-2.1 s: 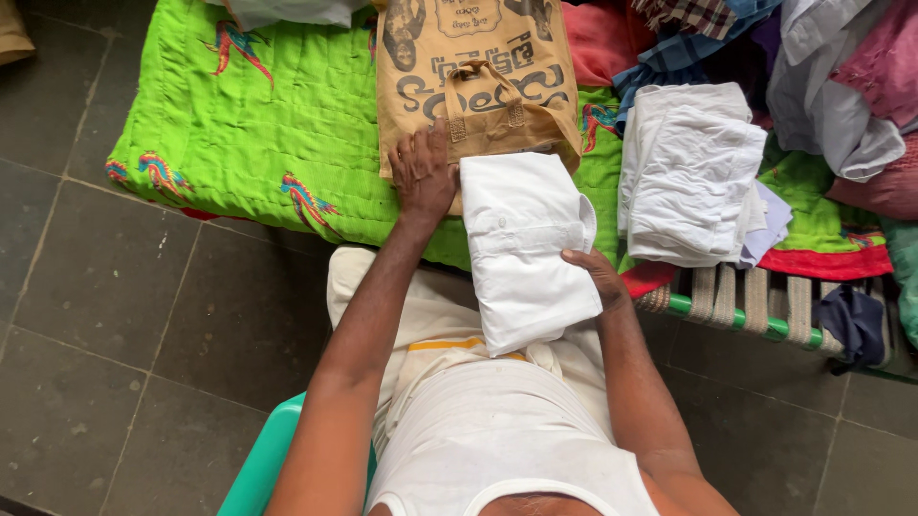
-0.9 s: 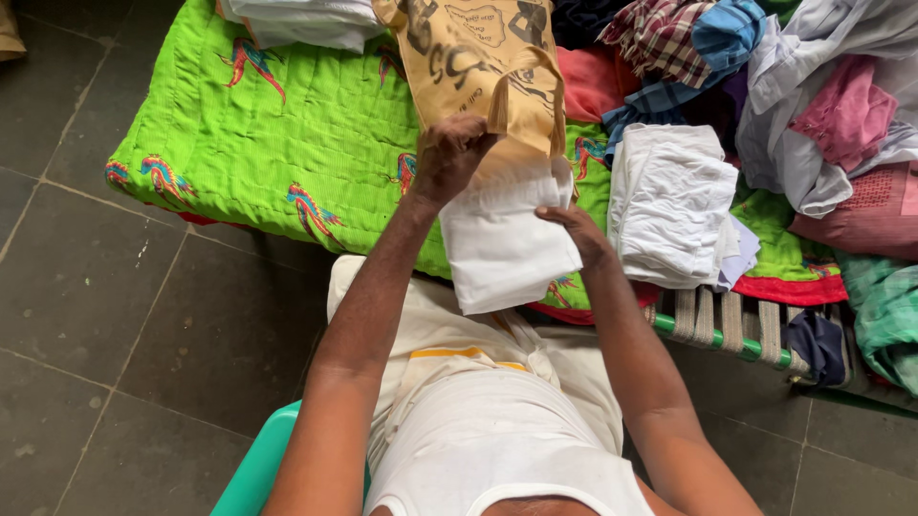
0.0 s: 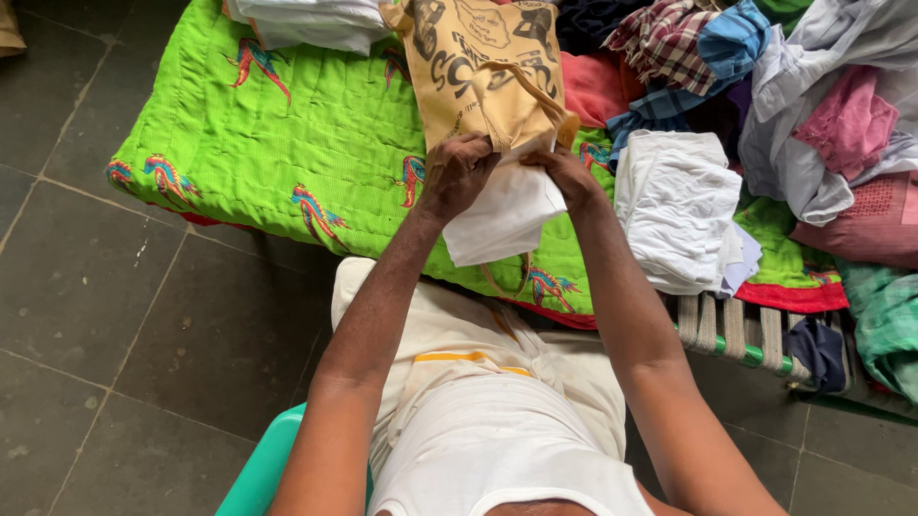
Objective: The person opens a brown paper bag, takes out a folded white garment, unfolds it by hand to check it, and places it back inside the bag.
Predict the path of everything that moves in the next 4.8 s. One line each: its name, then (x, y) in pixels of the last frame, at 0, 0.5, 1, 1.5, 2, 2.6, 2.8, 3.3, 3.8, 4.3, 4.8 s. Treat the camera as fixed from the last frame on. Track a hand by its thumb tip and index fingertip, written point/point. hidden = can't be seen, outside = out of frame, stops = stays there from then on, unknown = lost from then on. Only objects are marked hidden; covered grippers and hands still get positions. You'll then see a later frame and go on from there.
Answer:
brown printed bag with handles: (485, 83) (495, 86) (494, 95) (503, 97) (503, 94) (505, 98) (506, 94) (505, 90) (509, 95) (512, 101) (504, 99)
folded white shirt: (505, 208) (513, 188) (497, 195) (487, 196) (502, 171) (501, 160) (504, 160) (514, 162) hidden hidden hidden
left hand: (503, 150)/(493, 156) (498, 157)/(488, 163) (496, 141)/(489, 141) (496, 138)/(491, 136) (496, 132)/(488, 133) (496, 136)/(488, 130) (499, 144)/(496, 134) (492, 142)/(501, 129) (497, 149)/(506, 137) (499, 160)/(506, 149) (481, 159)/(486, 138)
right hand: (529, 157)/(523, 157) (566, 105)/(551, 100) (557, 163)/(528, 153) (502, 168)/(521, 151) (533, 144)/(531, 142) (536, 116)/(533, 124) (531, 110)/(528, 119) (529, 99)/(525, 106) stops

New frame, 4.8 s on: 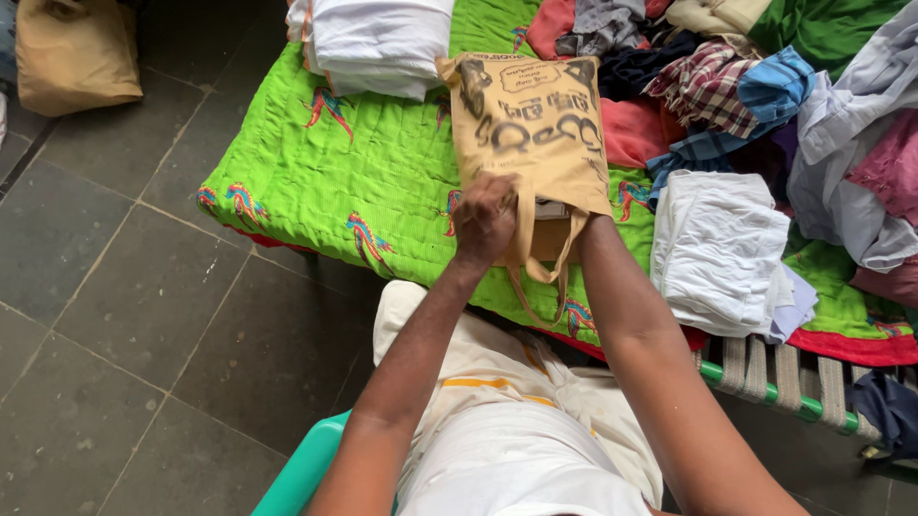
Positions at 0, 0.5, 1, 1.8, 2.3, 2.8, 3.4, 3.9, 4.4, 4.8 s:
brown printed bag with handles: (531, 139) (523, 142) (532, 133) (545, 160) (553, 271) (544, 278) (537, 249) (537, 245) (542, 248) (554, 242)
folded white shirt: hidden hidden (535, 189) (544, 189) (535, 279) (523, 303) (525, 222) (519, 268) hidden hidden
left hand: (509, 193)/(514, 173) (489, 228)/(495, 209) (515, 132)/(504, 142) (550, 122)/(557, 105) (549, 228)/(551, 209) (546, 266)/(542, 247) (527, 191)/(526, 182) (538, 221)/(547, 204) (528, 221)/(532, 204) (529, 221)/(532, 207)
right hand: (562, 141)/(556, 146) (560, 139)/(553, 143) (567, 160)/(563, 165) (587, 155)/(578, 156) (568, 270)/(577, 252) (550, 311)/(562, 277) (499, 267)/(490, 222) (496, 192)/(523, 134) unknown

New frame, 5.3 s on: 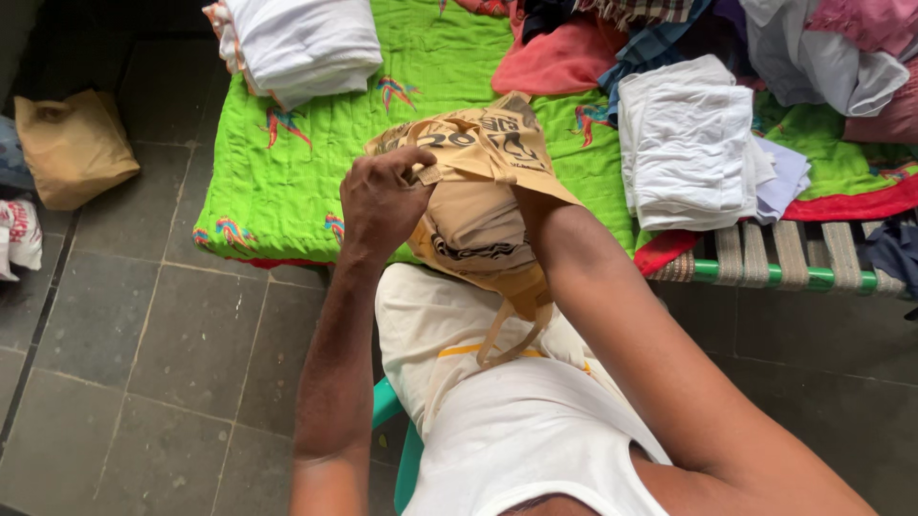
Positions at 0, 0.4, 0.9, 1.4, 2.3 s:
left hand: (433, 176)/(431, 160) (459, 191)/(455, 176) (458, 192)/(457, 172) (461, 200)/(460, 182) (467, 175)/(465, 154)

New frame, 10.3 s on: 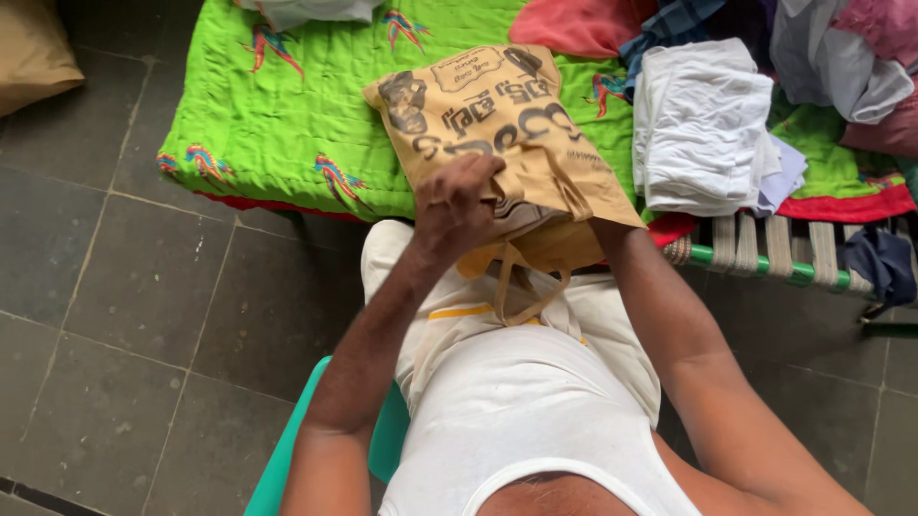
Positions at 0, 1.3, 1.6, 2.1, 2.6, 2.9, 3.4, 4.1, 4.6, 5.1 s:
brown printed bag with handles: (499, 146) (491, 138) (488, 139) (496, 137) (496, 117) (488, 112) (488, 86) (475, 98) (497, 84) (483, 82)
folded white shirt: hidden hidden hidden hidden hidden hidden hidden (492, 130) (517, 118) (523, 111)
left hand: (483, 184)/(491, 166) (470, 165)/(479, 141) (460, 166)/(467, 143) (541, 198)/(552, 179) (511, 174)/(523, 150) (460, 163)/(467, 127) (483, 129)/(489, 112) (477, 112)/(478, 96) (485, 108)/(484, 89) (487, 93)/(487, 69)

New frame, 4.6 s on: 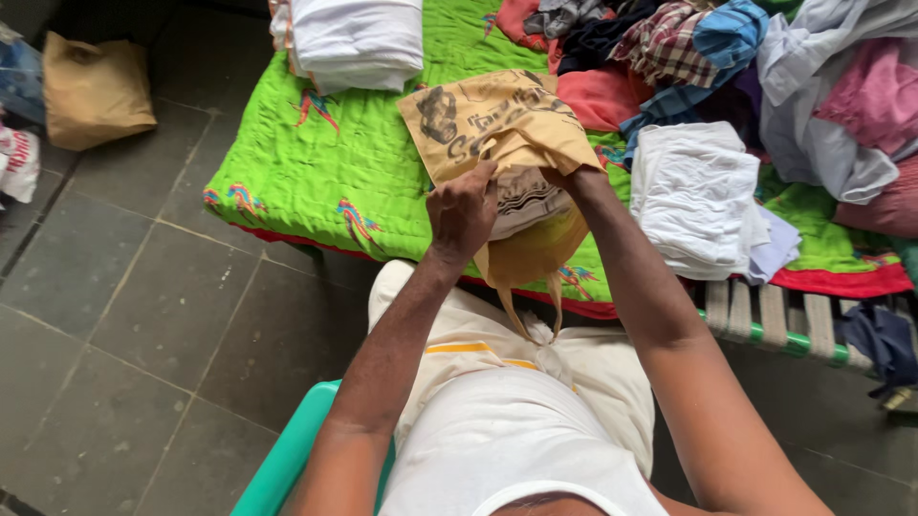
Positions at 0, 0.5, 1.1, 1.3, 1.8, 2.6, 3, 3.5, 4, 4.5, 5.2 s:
brown printed bag with handles: (509, 158) (498, 156) (493, 164) (493, 164) (499, 150) (500, 150) (497, 161) (497, 162) (489, 150) (495, 146) (485, 150)
folded white shirt: (524, 186) (528, 180) (499, 196) (497, 194) (508, 193) (513, 176) hidden hidden hidden (516, 174) hidden
left hand: (496, 176)/(495, 160) (499, 164)/(500, 145) (480, 150)/(487, 131) (478, 142)/(482, 131) (491, 163)/(495, 151) (484, 157)/(487, 149) (526, 196)/(522, 203) (564, 250)/(575, 239) (506, 169)/(481, 165) (488, 136)/(494, 122) (479, 147)/(477, 138)
right hand: (530, 125)/(531, 115) (510, 120)/(510, 103) (482, 152)/(478, 130) (485, 153)/(482, 130) (475, 143)/(472, 119) (496, 143)/(491, 117) (492, 132)/(488, 104) (489, 132)/(485, 102) (482, 133)/(476, 101) (477, 116)/(471, 83) (480, 176)/(469, 146)

